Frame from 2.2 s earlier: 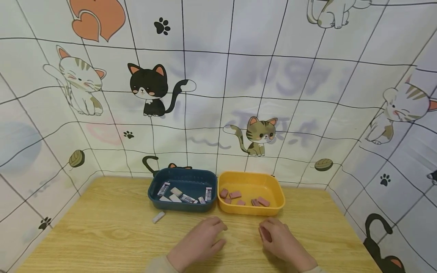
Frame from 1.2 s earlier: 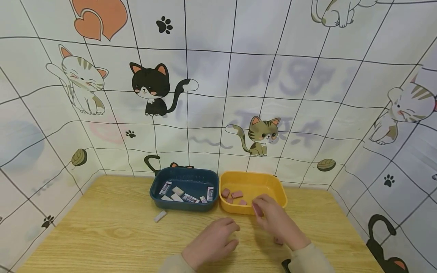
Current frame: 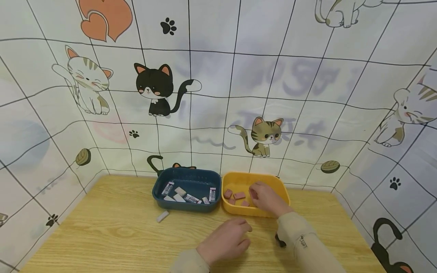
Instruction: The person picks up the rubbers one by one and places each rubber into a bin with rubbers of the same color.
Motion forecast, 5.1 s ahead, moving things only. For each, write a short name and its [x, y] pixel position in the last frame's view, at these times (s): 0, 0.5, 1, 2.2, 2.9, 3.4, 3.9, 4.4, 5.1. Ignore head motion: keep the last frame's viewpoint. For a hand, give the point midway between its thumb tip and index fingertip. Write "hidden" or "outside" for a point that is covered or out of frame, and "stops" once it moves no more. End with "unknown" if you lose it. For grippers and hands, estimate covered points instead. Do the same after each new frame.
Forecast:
left hand: [253, 238] [253, 239] [250, 237] [221, 223] [193, 223] [180, 224] [175, 221] [171, 221] [169, 222]
right hand: [255, 198] [253, 198] [257, 191] [245, 210] [233, 220] [226, 226] [218, 232] [212, 234] [209, 235]

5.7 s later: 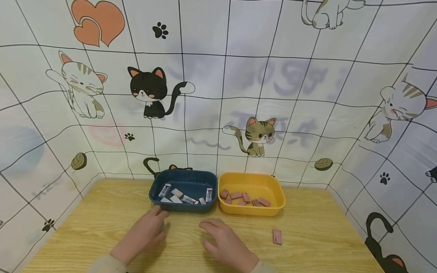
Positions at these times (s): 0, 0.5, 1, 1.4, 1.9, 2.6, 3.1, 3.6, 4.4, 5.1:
white eraser: hidden [171, 219] [183, 207] [190, 200] hidden hidden [194, 196] stops
left hand: [168, 223] [177, 217] [187, 206] [195, 199] [200, 195] [200, 193] [198, 192] [202, 194] [205, 203] [216, 213]
right hand: [203, 233] [205, 226] [210, 221] [213, 218] [217, 216] [221, 218] [226, 218] [236, 218] [256, 223] [270, 233]

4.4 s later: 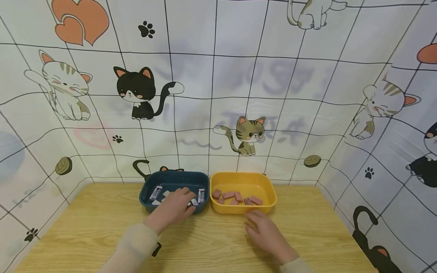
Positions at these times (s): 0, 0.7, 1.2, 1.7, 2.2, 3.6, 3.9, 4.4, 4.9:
pink eraser: hidden hidden [269, 235] [269, 235] [268, 233] [258, 206] [254, 200] [249, 195] [246, 194]
left hand: [197, 204] [208, 214] [214, 222] [225, 230] [230, 234] [242, 233] [245, 232] [246, 228] [246, 228]
right hand: [248, 221] [262, 231] [267, 236] [270, 239] [268, 236] [257, 205] [255, 202] [250, 198] [247, 192]

